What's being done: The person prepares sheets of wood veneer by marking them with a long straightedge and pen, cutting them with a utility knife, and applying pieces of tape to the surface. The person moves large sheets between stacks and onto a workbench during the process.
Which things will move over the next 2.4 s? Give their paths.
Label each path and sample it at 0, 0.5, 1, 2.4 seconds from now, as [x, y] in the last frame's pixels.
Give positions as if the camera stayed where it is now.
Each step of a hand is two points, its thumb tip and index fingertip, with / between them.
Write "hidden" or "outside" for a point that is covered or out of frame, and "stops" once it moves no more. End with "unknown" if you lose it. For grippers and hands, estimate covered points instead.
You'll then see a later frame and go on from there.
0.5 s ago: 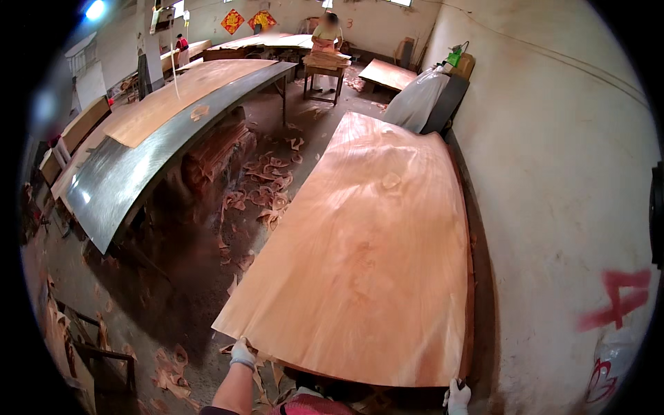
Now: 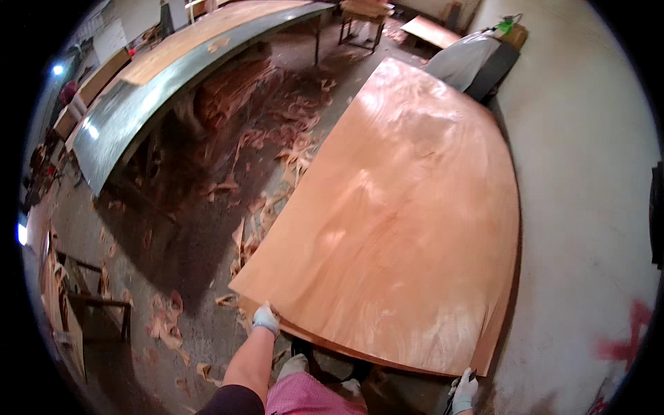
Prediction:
large wood veneer sheet: [407, 202] [376, 239] [372, 252] [409, 223]
black scissors: [452, 393] [429, 391] [426, 403] [466, 409]
left hand: [264, 300]/[267, 301] [275, 314]/[279, 317] [273, 325]/[275, 326] [333, 340]/[327, 323]
right hand: [467, 368]/[460, 374] [442, 367]/[433, 374] [440, 378]/[434, 381] [462, 409]/outside

